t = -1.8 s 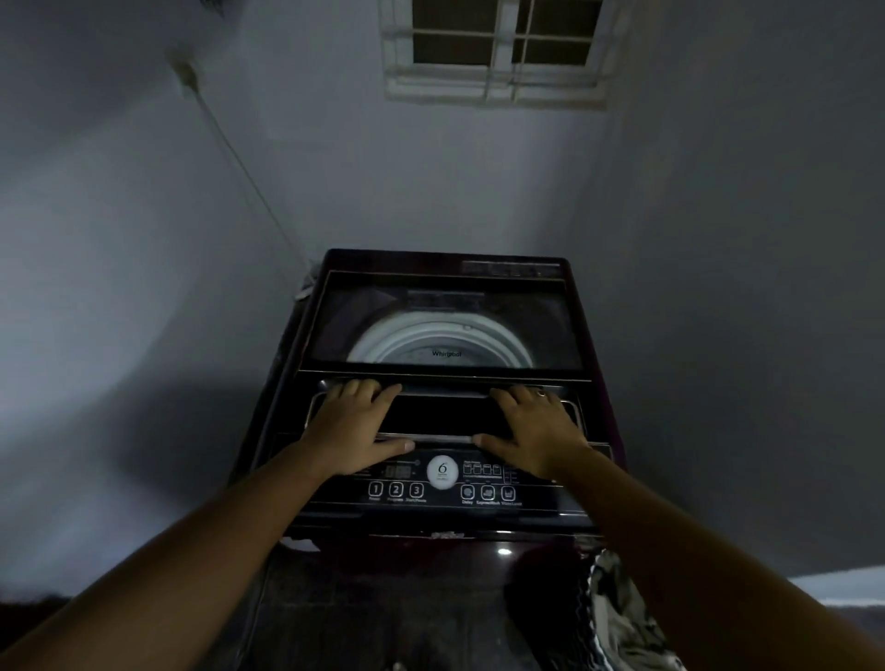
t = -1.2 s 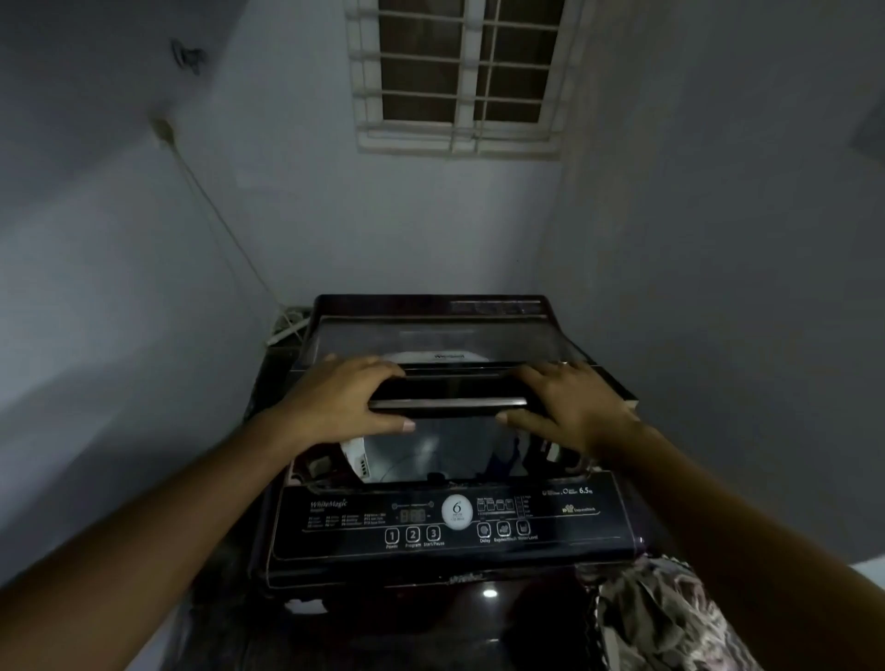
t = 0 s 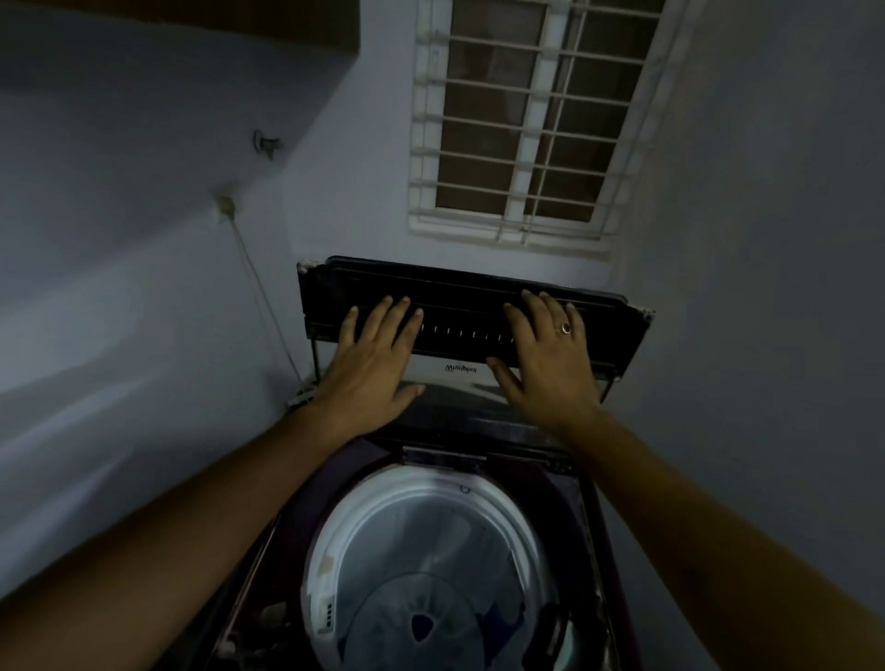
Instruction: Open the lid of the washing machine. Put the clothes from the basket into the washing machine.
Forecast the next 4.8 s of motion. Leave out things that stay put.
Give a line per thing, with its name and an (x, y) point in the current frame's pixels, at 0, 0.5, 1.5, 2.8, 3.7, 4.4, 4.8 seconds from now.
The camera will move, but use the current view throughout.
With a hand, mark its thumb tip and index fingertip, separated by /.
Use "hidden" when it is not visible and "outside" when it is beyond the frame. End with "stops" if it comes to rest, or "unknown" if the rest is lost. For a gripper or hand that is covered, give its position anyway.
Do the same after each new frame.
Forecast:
left hand: (424, 384)/(415, 312) (436, 349)/(423, 279) (400, 374)/(391, 293) outside outside outside outside
right hand: (495, 355)/(514, 307) (489, 325)/(514, 274) (507, 374)/(516, 310) outside outside outside outside

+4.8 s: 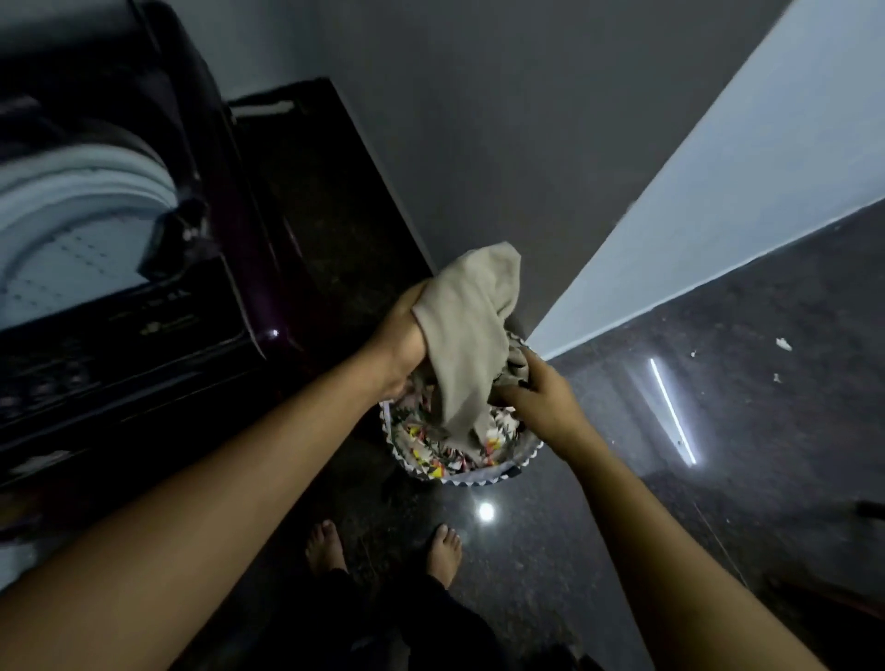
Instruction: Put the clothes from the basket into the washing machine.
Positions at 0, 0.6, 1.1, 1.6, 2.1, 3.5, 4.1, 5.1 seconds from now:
beige garment: (467, 339) hidden outside outside (86, 246) hidden (132, 299) (132, 299)
right hand: (494, 390)/(497, 352) outside outside outside (111, 229)/(129, 233) (191, 128)/(178, 93) (512, 332)/(506, 302) (453, 395)/(458, 401)

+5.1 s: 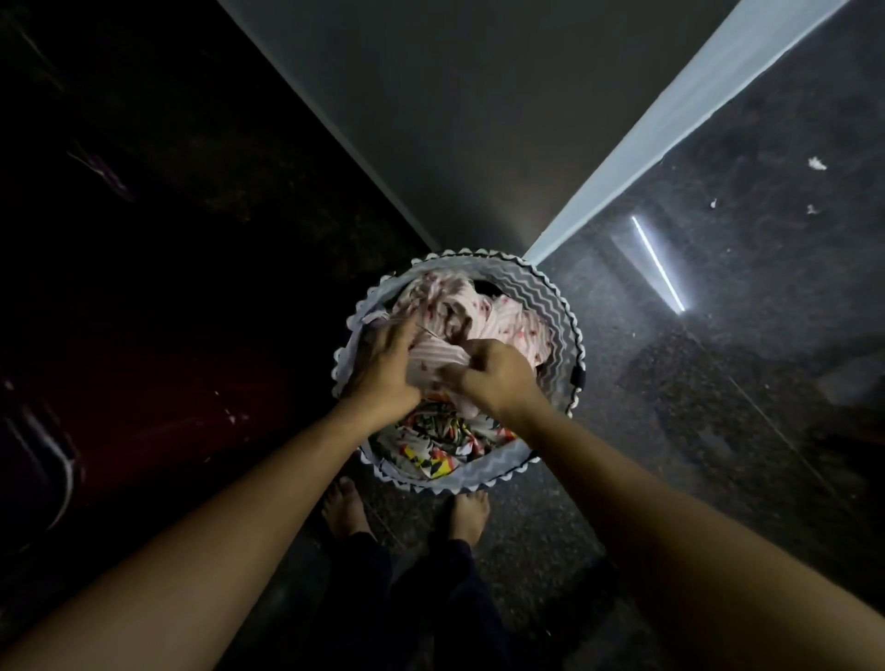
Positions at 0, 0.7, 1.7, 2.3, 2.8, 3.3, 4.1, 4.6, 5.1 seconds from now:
pink striped garment: (463, 332) (503, 355) hidden hidden hidden hidden outside hidden hidden
left hand: (436, 378)/(416, 313) (469, 313)/(517, 308) unknown
right hand: (442, 369)/(452, 375) (494, 380)/(531, 333) unknown

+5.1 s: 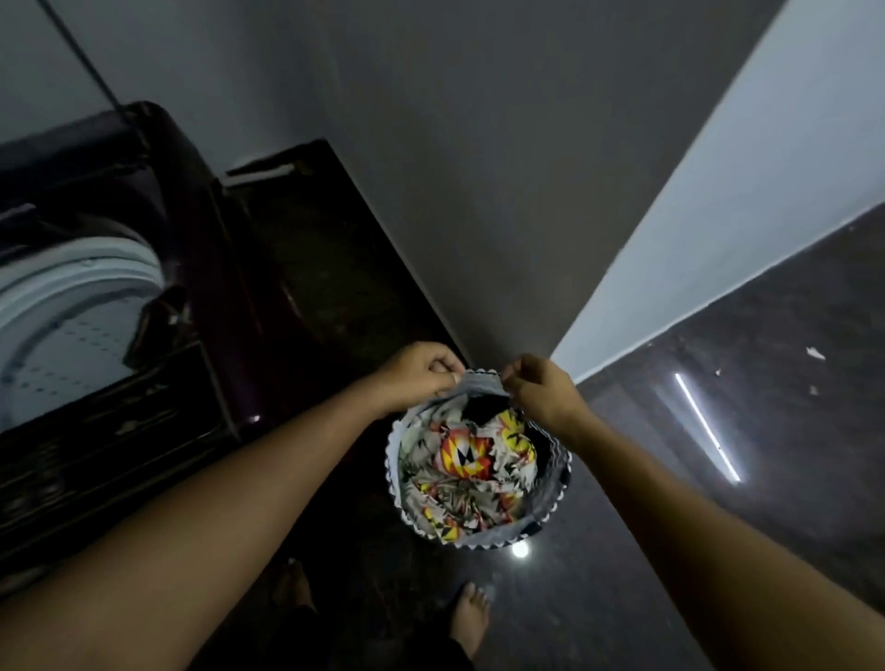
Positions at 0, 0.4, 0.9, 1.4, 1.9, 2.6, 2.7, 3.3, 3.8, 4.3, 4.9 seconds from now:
colorful geometric patterned cloth: (470, 470) (467, 473) (467, 470) (488, 458) (502, 318) (525, 212) (521, 183) (536, 343) (515, 129) (473, 240) (461, 12)
left hand: (452, 382)/(457, 378) (467, 439)/(470, 433) (455, 484)/(449, 425) (491, 431)/(485, 411) (493, 248)/(532, 275) outside/(605, 12) outside/(515, 10) (633, 143)/(622, 14) unknown
right hand: (509, 381)/(504, 385) (494, 444)/(502, 426) (478, 467)/(478, 455) (495, 392)/(482, 394) (508, 436)/(507, 400) (522, 341)/(506, 332) (587, 302)/(562, 288) outside (574, 309)/(537, 283) outside (534, 270)/(519, 271)

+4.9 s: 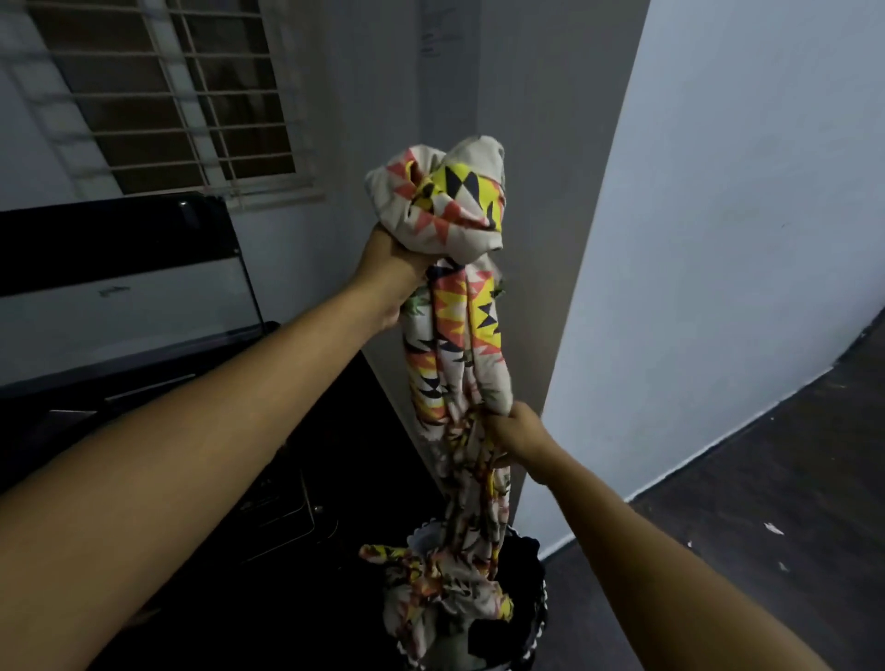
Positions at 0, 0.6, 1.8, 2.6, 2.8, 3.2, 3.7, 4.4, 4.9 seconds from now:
colorful geometric patterned cloth: (454, 325) (452, 383) (431, 330) (298, 292) (210, 305) (143, 406) (188, 494) (188, 516) (196, 517)
left hand: (460, 244)/(450, 218) (459, 325)/(445, 318) (413, 298)/(396, 283) (228, 284)/(209, 258) (132, 297)/(114, 275) (76, 412)/(67, 390) (118, 492)/(119, 486) (133, 507)/(137, 510) (136, 506)/(157, 493)
right hand: (486, 414)/(480, 417) (487, 327)/(469, 307) (456, 361)/(470, 328) (335, 245)/(310, 250) (225, 250)/(206, 257) (152, 343)/(145, 357) (196, 465)/(210, 457) (192, 493)/(201, 492) (191, 490)/(206, 482)

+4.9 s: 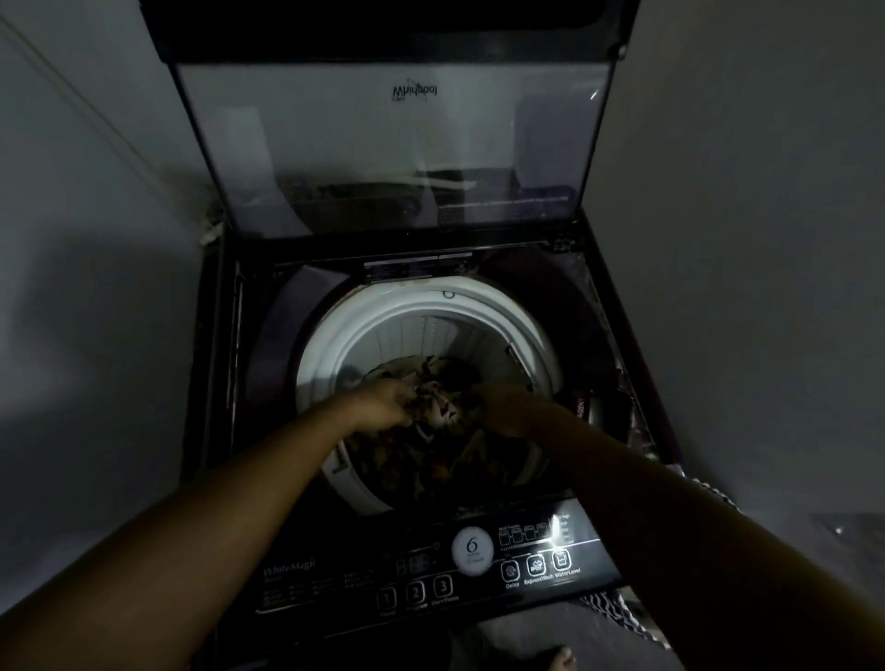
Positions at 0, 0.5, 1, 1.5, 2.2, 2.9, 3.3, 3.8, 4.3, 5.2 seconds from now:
dark navy pants: (704, 555) (704, 555) (704, 555) (700, 554) (691, 553) (818, 595) outside outside outside outside
left hand: (411, 424)/(420, 403) (589, 351)/(602, 323) (866, 488)/(861, 455) (727, 560)/(716, 536) (731, 604)/(701, 549) outside outside outside outside outside
right hand: (470, 420)/(471, 403) (639, 375)/(638, 363) outside/(868, 497) (762, 590)/(770, 550) (741, 560)/(728, 555) outside outside outside outside outside

